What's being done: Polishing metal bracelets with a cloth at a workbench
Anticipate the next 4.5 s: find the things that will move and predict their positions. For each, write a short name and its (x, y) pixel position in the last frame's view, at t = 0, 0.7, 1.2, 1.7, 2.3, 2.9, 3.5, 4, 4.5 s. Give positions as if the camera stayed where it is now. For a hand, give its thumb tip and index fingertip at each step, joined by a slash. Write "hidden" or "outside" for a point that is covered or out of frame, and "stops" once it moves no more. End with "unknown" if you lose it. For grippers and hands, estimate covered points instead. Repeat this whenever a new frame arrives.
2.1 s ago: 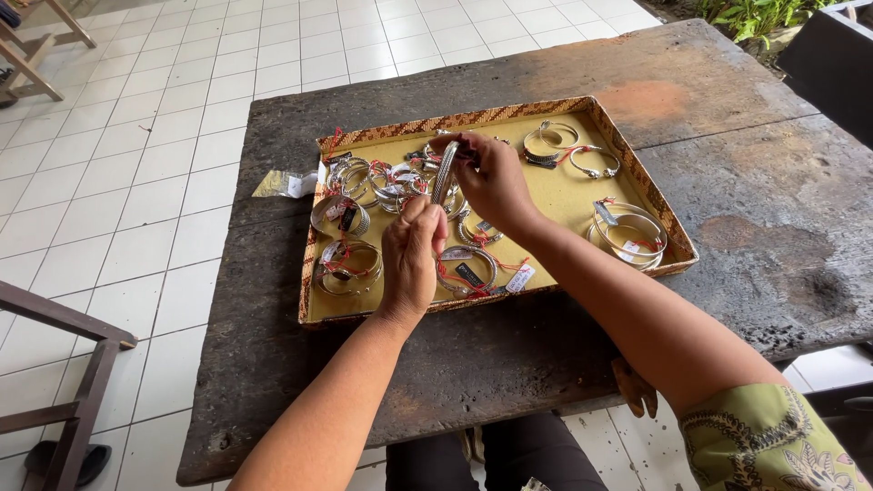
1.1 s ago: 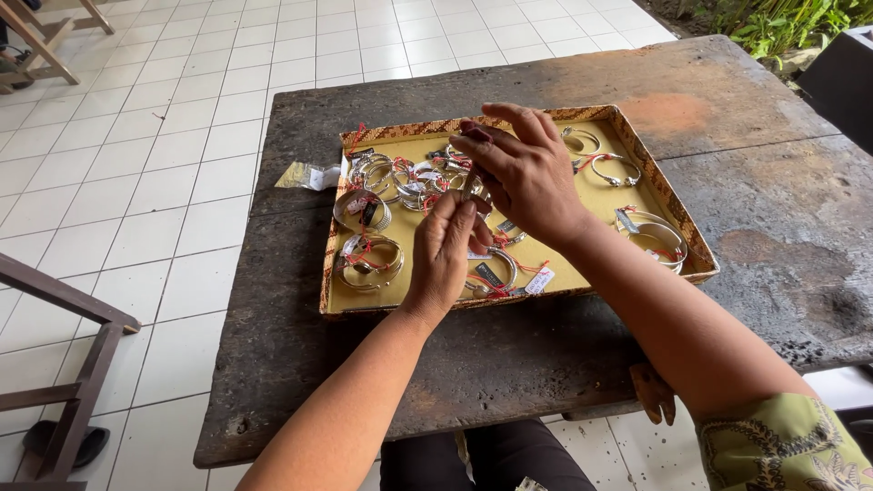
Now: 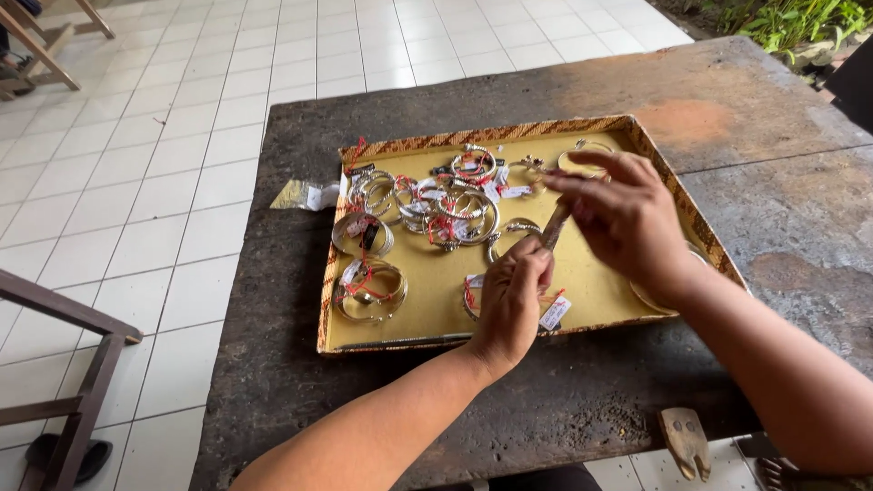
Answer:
large ridged silver bangle: (555, 225) (562, 230) (568, 234) (569, 237) (558, 245) (564, 245) (569, 246) (573, 227) hidden
small dark red polishing cloth: (562, 177) (539, 196) (598, 196) (597, 203) (556, 191) (541, 219) (566, 180) (596, 198) (553, 232)
left hand: (543, 250)/(548, 278) (541, 265)/(543, 282) (565, 273)/(559, 306) (558, 268)/(557, 306) (554, 253)/(548, 284) (549, 261)/(548, 300) (559, 260)/(556, 301) (559, 254)/(567, 287) (550, 248)/(546, 278)
right hand: (570, 193)/(555, 185) (551, 251)/(520, 224) (559, 200)/(542, 191) (565, 194)/(545, 189) (545, 214)/(525, 195) (535, 238)/(511, 215) (558, 208)/(541, 186) (589, 195)/(560, 168) (568, 236)/(524, 205)

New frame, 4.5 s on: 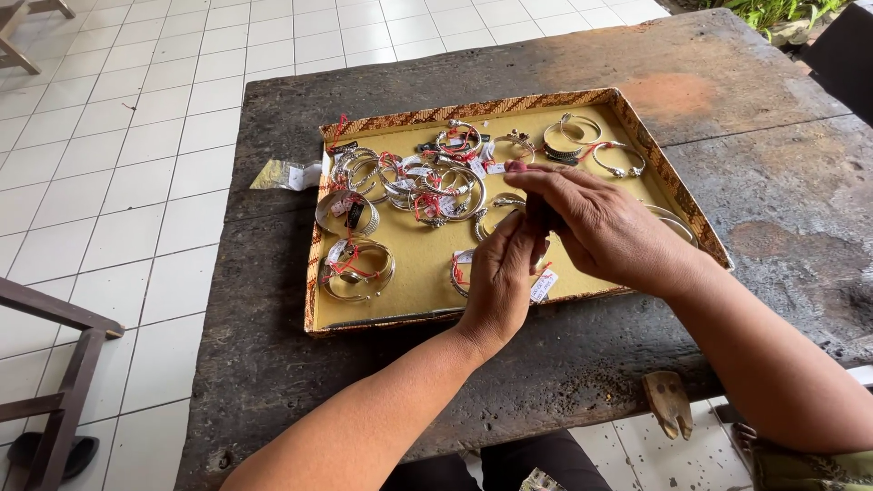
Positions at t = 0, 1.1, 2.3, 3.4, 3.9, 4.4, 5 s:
large ridged silver bangle: hidden (551, 205) hidden (533, 216) (533, 222) (536, 221) (556, 219)
small dark red polishing cloth: (537, 205) (563, 176) (543, 213) (541, 188) (536, 209) (540, 198) (575, 177)
left hand: (535, 221)/(532, 251) (551, 232)/(551, 270) (532, 220)/(558, 246) (528, 229)/(532, 254) (529, 233)/(534, 254) (527, 221)/(531, 251) (528, 214)/(548, 234)
right hand: (552, 209)/(508, 177) (537, 175)/(532, 165) (530, 189)/(513, 181) (545, 185)/(519, 170) (535, 200)/(504, 191) (553, 213)/(492, 157) (560, 176)/(583, 193)

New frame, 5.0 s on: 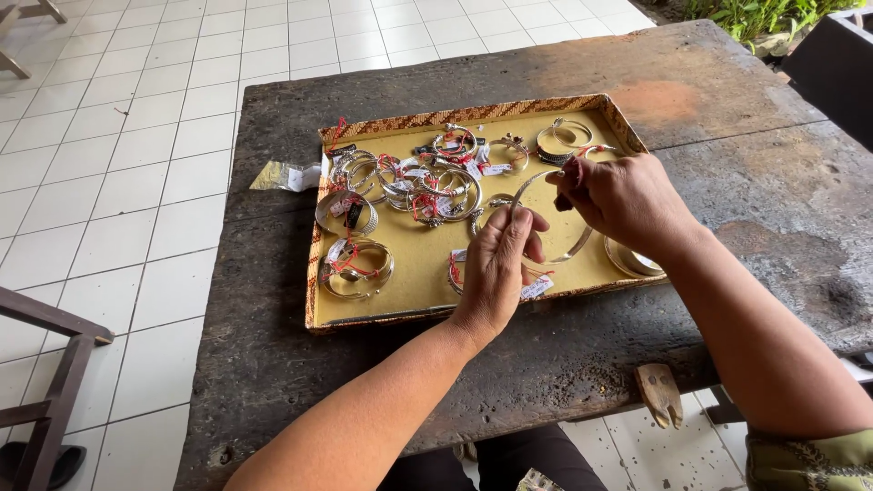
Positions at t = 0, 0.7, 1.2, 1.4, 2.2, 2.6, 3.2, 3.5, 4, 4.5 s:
large ridged silver bangle: (552, 218) (546, 228) (546, 205) (552, 207) (546, 215) (547, 212) (545, 209) (544, 207) stops
small dark red polishing cloth: (570, 179) (549, 194) (560, 189) (565, 191) (557, 200) (564, 193) (561, 193) (564, 194) (556, 193) (556, 194)
right hand: (555, 177)/(578, 194) (545, 195)/(530, 187) (556, 181)/(537, 155) (562, 171)/(553, 173) (550, 181)/(538, 187) (552, 164)/(544, 189) (551, 181)/(534, 169) (548, 167)/(551, 190) (548, 169)/(538, 171) (550, 165)/(542, 185)

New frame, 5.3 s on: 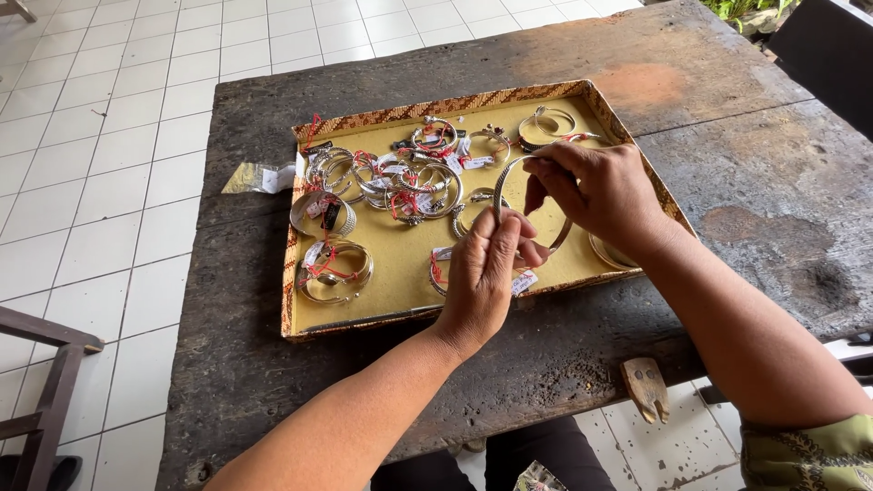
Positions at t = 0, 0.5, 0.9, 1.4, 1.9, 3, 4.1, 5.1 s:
large ridged silver bangle: (532, 205) (537, 244) (526, 204) (536, 203) (530, 226) (530, 195) (531, 195) (528, 208)
small dark red polishing cloth: (536, 187) (542, 185) (546, 184) (545, 203) hidden (532, 195) (538, 191) (557, 214)
left hand: (512, 221)/(532, 238) (518, 219)/(527, 260) (495, 209)/(518, 241) (526, 231)/(533, 271) (508, 219)/(523, 260) (516, 225)/(523, 264) (518, 228)/(522, 264) (496, 211)/(508, 244)
right hand: (536, 164)/(526, 159) (516, 199)/(499, 190) (546, 166)/(534, 152) (519, 183)/(513, 180) (509, 189)/(499, 177) (524, 159)/(502, 147) (527, 160)/(500, 145) (534, 167)/(525, 202)

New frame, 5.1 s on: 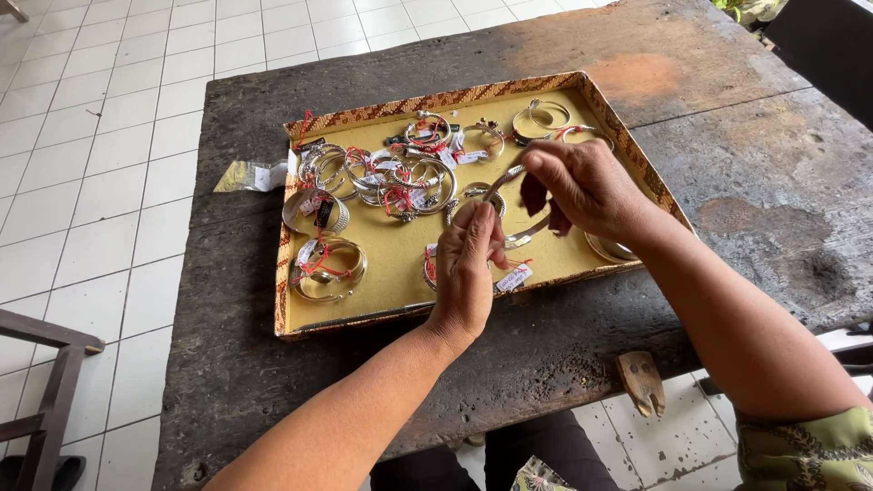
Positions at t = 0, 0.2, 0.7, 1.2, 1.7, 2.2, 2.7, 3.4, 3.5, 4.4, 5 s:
large ridged silver bangle: (518, 202) (530, 213) (530, 210) (541, 201) (533, 211) (534, 224) (529, 211) (525, 212) (525, 211) (527, 199) (649, 127)
small dark red polishing cloth: (548, 207) (557, 223) (553, 207) (566, 201) (554, 216) (551, 216) (548, 217) (548, 218) (550, 216) (559, 198) (609, 152)
left hand: (486, 206)/(499, 239) (502, 215)/(512, 246) (509, 217)/(519, 254) (522, 222)/(535, 251) (512, 225)/(517, 262) (512, 227)/(521, 262) (508, 223)/(515, 260) (502, 224)/(520, 250) (513, 224)/(526, 253) (478, 185)/(501, 198) (445, 185)/(456, 183)
right hand: (524, 160)/(516, 196) (524, 151)/(537, 193) (536, 123)/(552, 186) (553, 110)/(552, 172) (541, 141)/(552, 197) (519, 150)/(542, 196) (534, 142)/(543, 198) (529, 140)/(551, 197) (500, 177)/(538, 213) (533, 141)/(531, 133) (609, 83)/(588, 86)

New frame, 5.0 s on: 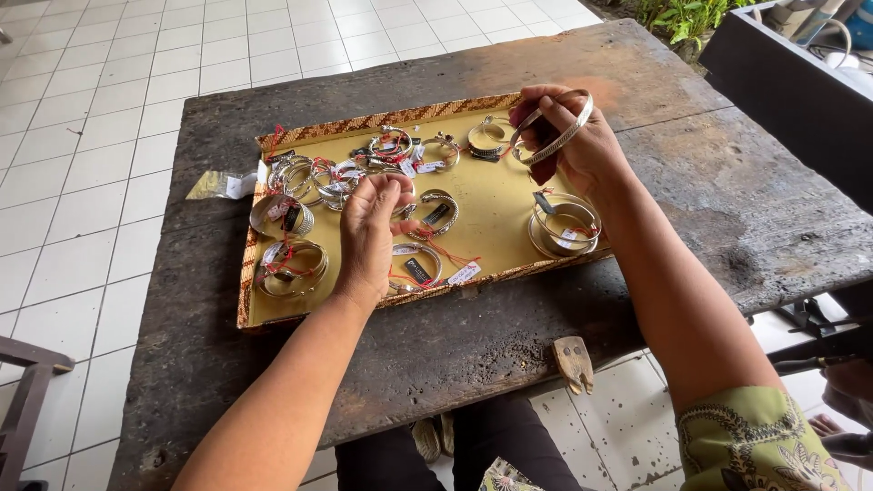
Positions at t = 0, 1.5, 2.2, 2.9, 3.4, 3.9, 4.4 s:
large ridged silver bangle: (552, 128) (599, 99) (518, 125) (575, 197) (566, 191) stops
small dark red polishing cloth: (543, 157) (564, 104) (550, 110) (582, 169) (563, 113) (468, 167) (478, 158)
small silver cuff bracelet: (491, 134) (487, 148) (452, 157) (439, 129) (427, 145) (442, 154) (446, 157)
left hand: (395, 184)/(406, 183) (500, 137)/(503, 138) (464, 160)/(465, 150) (440, 153)/(457, 143) (424, 140)/(426, 122) (465, 177)/(448, 130) (431, 157)/(433, 129)
right hand: (539, 96)/(522, 99) (575, 81)/(552, 83) (531, 110)/(518, 102) (567, 164)/(554, 158) (531, 113)/(520, 105) (463, 157)/(454, 145) (467, 148)/(461, 147)

